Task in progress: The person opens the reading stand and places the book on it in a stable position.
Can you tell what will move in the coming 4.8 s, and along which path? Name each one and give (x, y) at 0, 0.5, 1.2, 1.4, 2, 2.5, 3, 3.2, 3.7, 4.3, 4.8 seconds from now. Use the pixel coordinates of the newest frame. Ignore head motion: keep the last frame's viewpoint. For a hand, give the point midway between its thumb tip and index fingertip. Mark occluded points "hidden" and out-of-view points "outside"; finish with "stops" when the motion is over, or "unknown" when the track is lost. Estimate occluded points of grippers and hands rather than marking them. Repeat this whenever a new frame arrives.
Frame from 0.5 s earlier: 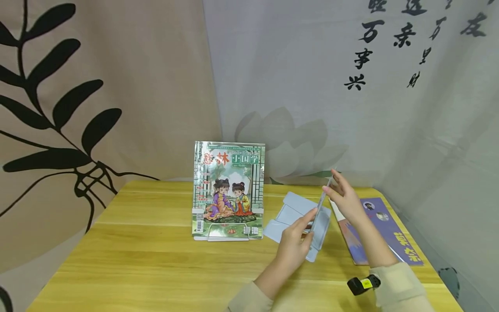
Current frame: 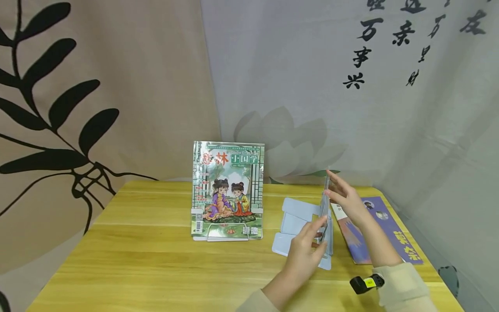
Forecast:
light blue reading stand: (323, 225) (329, 227) (330, 228) (331, 227) (325, 228) (319, 229) (319, 229) (318, 228) (319, 228) (317, 239) (313, 241)
left hand: (321, 229) (312, 235) (293, 247) (293, 245) (292, 244) (293, 244) (293, 244) (292, 240) (315, 236) (302, 240) (287, 225)
right hand: (322, 180) (328, 184) (326, 186) (326, 186) (314, 188) (298, 193) (298, 189) (300, 182) (294, 180) (303, 187) (317, 192)

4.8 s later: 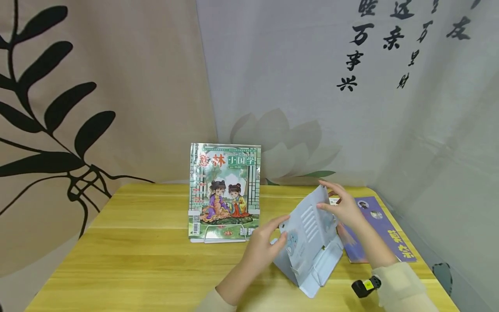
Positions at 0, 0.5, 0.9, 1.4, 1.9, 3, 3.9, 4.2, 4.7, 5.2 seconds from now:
light blue reading stand: (310, 240) (308, 233) (305, 226) (300, 214) (298, 205) stops
purple and white art book: (373, 229) (373, 229) (373, 229) (373, 229) (373, 229) (373, 229) (373, 229) (371, 229) (371, 235) (372, 241)
left hand: (284, 225) (278, 209) (276, 200) (274, 188) (274, 181) (292, 221) (336, 245) (341, 243) (345, 245) (345, 249)
right hand: (313, 192) (320, 193) (321, 191) (319, 186) (317, 179) (342, 209) (385, 232) (386, 232) (387, 241) (388, 249)

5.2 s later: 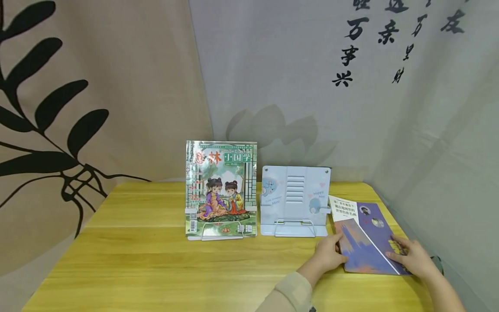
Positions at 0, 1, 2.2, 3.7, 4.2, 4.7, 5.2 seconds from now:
purple and white art book: (368, 236) (366, 232) (339, 188) (299, 179) (296, 188) (294, 194) (293, 194)
left hand: (342, 245) (329, 237) (298, 179) (268, 166) (265, 176) (263, 179) (264, 180)
right hand: (383, 243) (390, 230) (364, 183) (319, 169) (315, 178) (312, 182) (317, 180)

